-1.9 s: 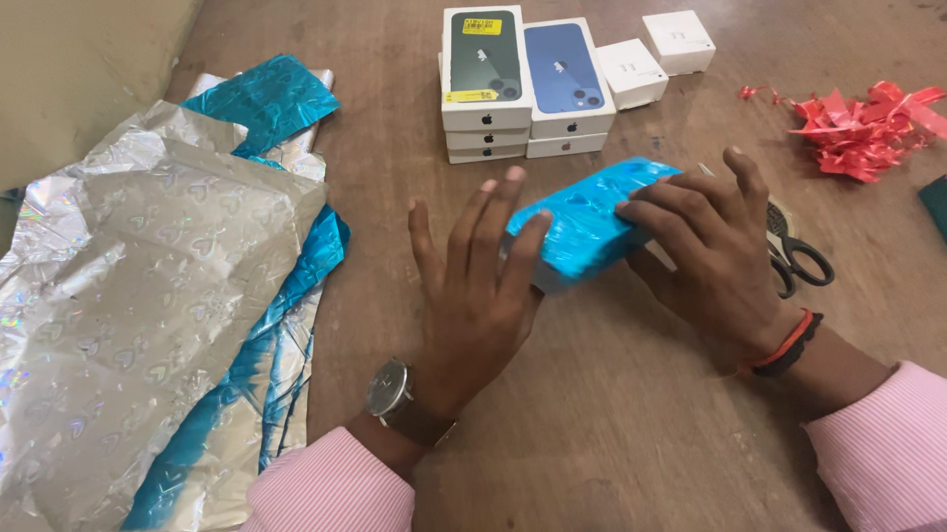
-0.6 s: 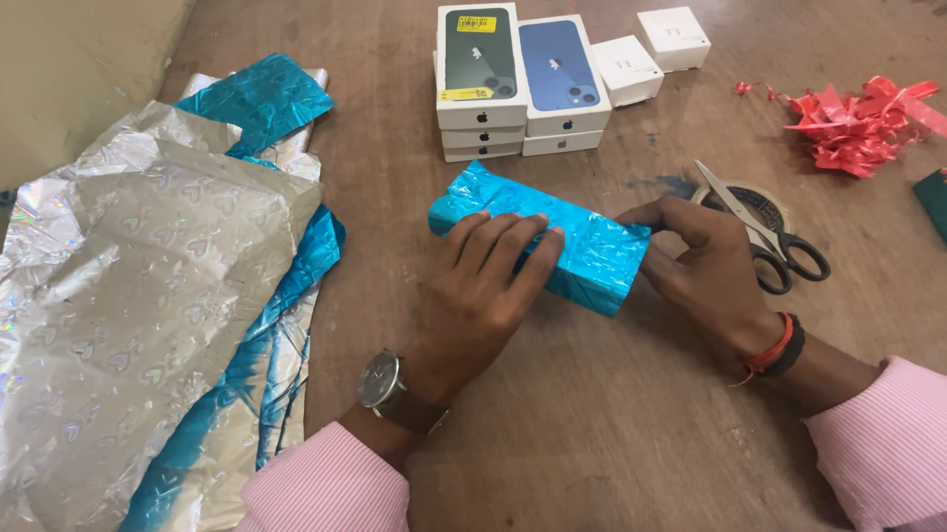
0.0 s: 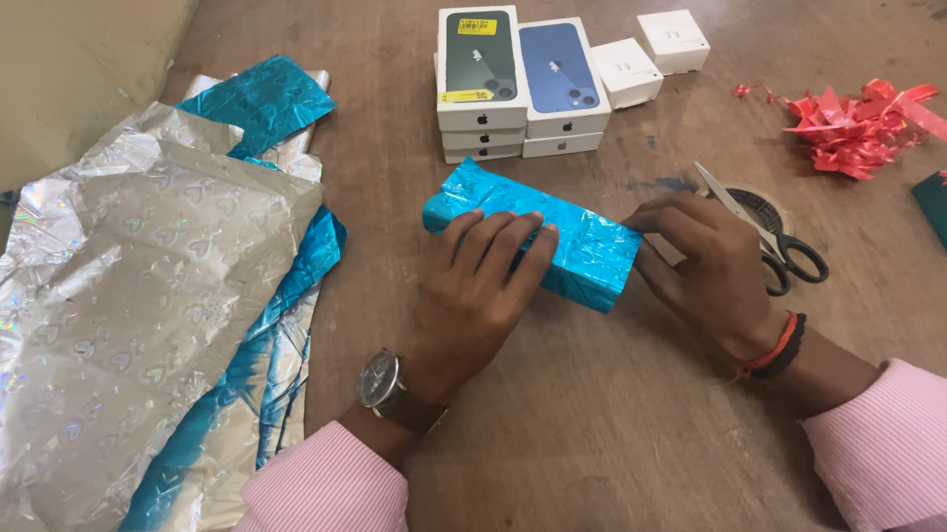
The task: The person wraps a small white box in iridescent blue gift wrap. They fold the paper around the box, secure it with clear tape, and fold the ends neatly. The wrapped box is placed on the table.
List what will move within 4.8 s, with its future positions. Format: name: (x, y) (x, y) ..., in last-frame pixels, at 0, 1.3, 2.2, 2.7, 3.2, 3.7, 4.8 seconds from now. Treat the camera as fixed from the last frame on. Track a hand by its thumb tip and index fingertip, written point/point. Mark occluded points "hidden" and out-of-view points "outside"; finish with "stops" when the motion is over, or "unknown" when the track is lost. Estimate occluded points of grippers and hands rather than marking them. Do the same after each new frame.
small box in shiny blue gift wrap: (536, 233) (536, 248) (535, 251) (541, 251) (542, 244) (588, 242) (592, 272)
left hand: (528, 266)/(546, 228) (530, 268)/(554, 223) (556, 284)/(588, 253) (556, 284)/(585, 259) (545, 279)/(578, 251) (563, 282)/(544, 237) (557, 284)/(556, 257)
right hand: (632, 244)/(630, 225) (611, 251)/(607, 249) (623, 242)/(615, 243) (609, 252)/(612, 263) (651, 236)/(642, 219) (607, 283)/(633, 205) (618, 289)/(632, 257)

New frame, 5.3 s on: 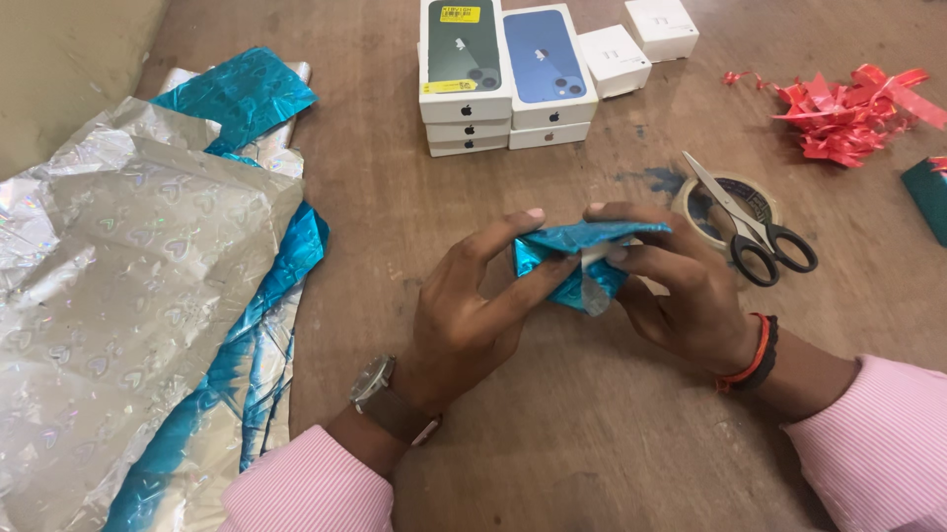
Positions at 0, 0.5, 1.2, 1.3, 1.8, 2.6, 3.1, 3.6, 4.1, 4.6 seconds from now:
small box in shiny blue gift wrap: (574, 265) (571, 257) (570, 247) (570, 250) (571, 233) (584, 210) (552, 224) (565, 238) (564, 265) (564, 267)
left hand: (540, 274)/(566, 257) (536, 268)/(541, 252) (549, 274)/(539, 238) (549, 275)/(539, 239) (558, 297)/(519, 221) (522, 256)/(518, 244) (486, 248)/(454, 213) (528, 272)/(513, 233) (537, 286)/(555, 255) (539, 292)/(567, 264)
right hand: (599, 274)/(624, 249) (599, 276)/(604, 240) (596, 272)/(625, 199) (596, 271)/(623, 203) (594, 264)/(637, 210) (589, 272)/(553, 260) (594, 251)/(596, 214) (603, 273)/(612, 215) (607, 277)/(606, 229) (606, 278)/(606, 232)

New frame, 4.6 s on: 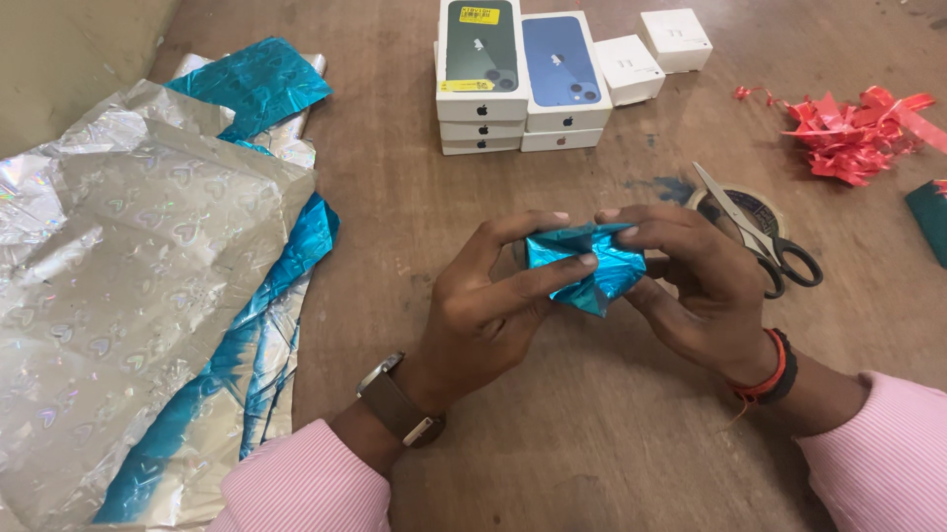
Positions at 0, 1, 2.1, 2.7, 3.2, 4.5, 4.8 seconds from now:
small box in shiny blue gift wrap: (584, 266) (564, 257) (566, 273) (564, 312) (625, 205) (595, 209) (593, 211)
left hand: (558, 290)/(590, 263) (560, 274)/(508, 222) (558, 275)/(559, 231) (531, 245)/(544, 251) (537, 237)/(534, 219) (583, 291)/(557, 223) (572, 282)/(568, 234)
right hand: (624, 280)/(628, 234) (598, 295)/(612, 217) (689, 211)/(650, 194) (583, 290)/(576, 241) (594, 271)/(608, 217) (566, 298)/(618, 193) (626, 234)/(614, 193)

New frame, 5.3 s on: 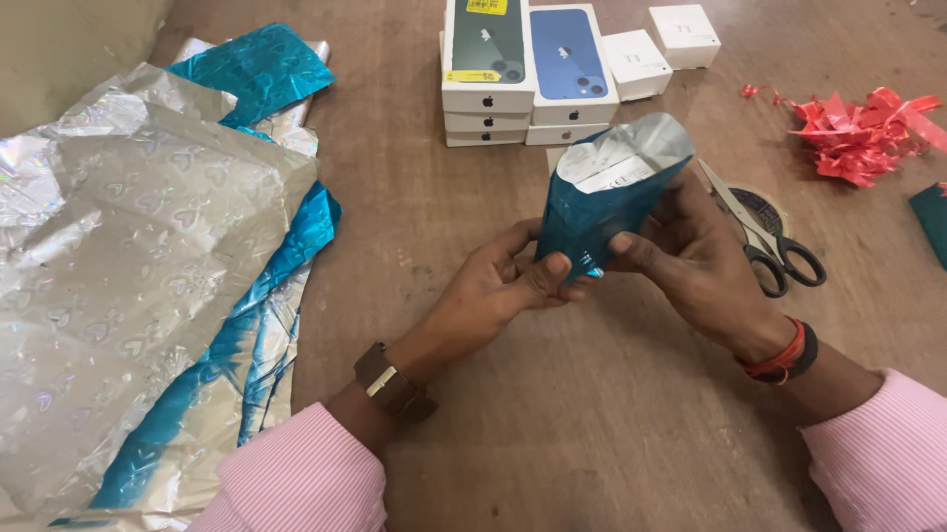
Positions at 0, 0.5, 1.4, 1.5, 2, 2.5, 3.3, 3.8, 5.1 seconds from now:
small box in shiny blue gift wrap: (607, 199) (564, 226) (574, 231) (575, 232) (575, 240) (570, 245) (566, 247) (565, 245) (584, 245)
left hand: (560, 260)/(569, 226) (551, 254)/(535, 211) (549, 255)/(541, 221) (548, 254)/(543, 222) (548, 251)/(551, 224) (547, 248)/(535, 206) (546, 256)/(540, 224) (551, 262)/(547, 222) (560, 271)/(560, 244)
right hand: (621, 240)/(630, 161) (581, 258)/(594, 207) (581, 265)/(598, 212) (585, 268)/(595, 210) (561, 189)/(552, 165) (575, 208)/(552, 200) (579, 268)/(548, 219) (577, 259)/(564, 231) (619, 268)/(614, 230)

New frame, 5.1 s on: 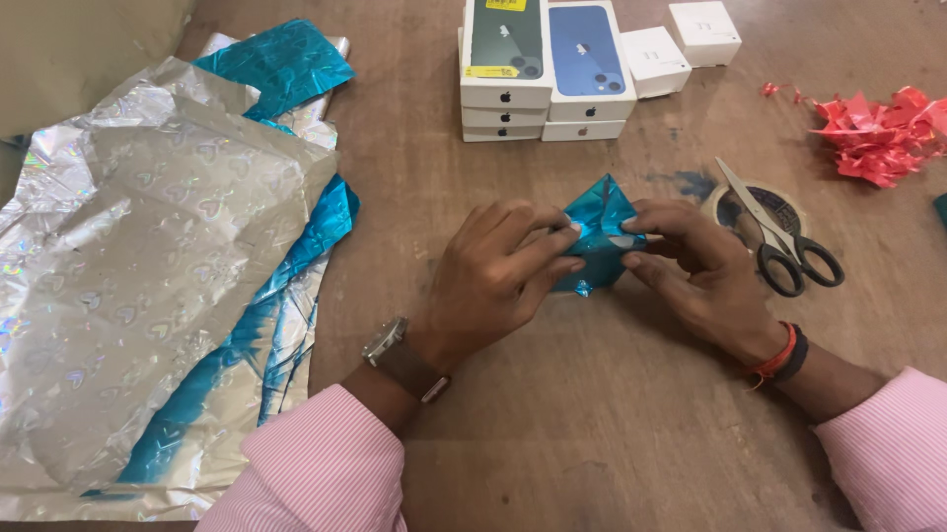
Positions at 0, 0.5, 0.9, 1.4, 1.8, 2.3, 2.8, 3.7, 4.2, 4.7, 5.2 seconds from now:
left hand: (574, 266)/(574, 238) (579, 272)/(582, 247) (579, 268)/(582, 247) (582, 246)/(581, 227) (581, 240)/(582, 213) (607, 284)/(586, 212) (601, 274)/(600, 242) (611, 264)/(619, 248) (605, 271)/(617, 250) (602, 263)/(615, 244) (606, 280)/(602, 215)
right hand: (633, 265)/(629, 227) (630, 262)/(620, 232) (627, 268)/(612, 239) (625, 249)/(614, 238) (625, 247)/(632, 203) (631, 277)/(624, 236) (621, 293)/(608, 246) (659, 287)/(606, 243) (653, 291)/(607, 241) (673, 286)/(648, 232) (641, 259)/(631, 238)

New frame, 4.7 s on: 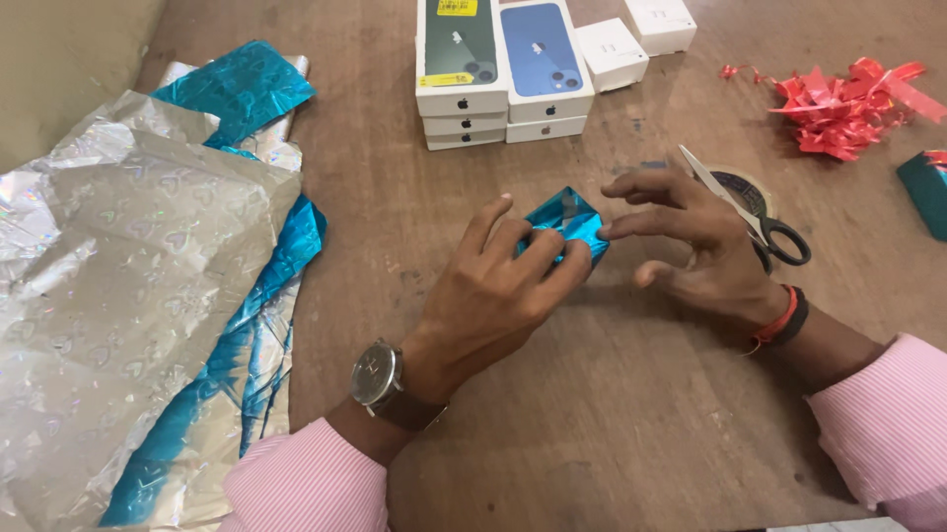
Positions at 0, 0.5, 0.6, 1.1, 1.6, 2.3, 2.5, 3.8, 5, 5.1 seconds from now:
small box in shiny blue gift wrap: (565, 233) (566, 242) (567, 242) (561, 242) (560, 240) (559, 247) (558, 250) stops
left hand: (564, 265)/(575, 245) (569, 281)/(557, 217) (558, 267)/(549, 219) (549, 246)/(541, 217) (535, 241)/(527, 211) (512, 235)/(530, 234) (524, 236)/(531, 237) (550, 256)/(550, 234) (558, 293)/(547, 270) (554, 285)/(548, 262)
right hand: (634, 283)/(609, 230) (605, 257)/(593, 236) (605, 251)/(593, 235) (592, 240)/(590, 175) (606, 221)/(581, 192) (603, 229)/(577, 218) (601, 233)/(579, 228) (574, 244)/(566, 245) (570, 250)/(569, 250) (574, 240)/(568, 225)

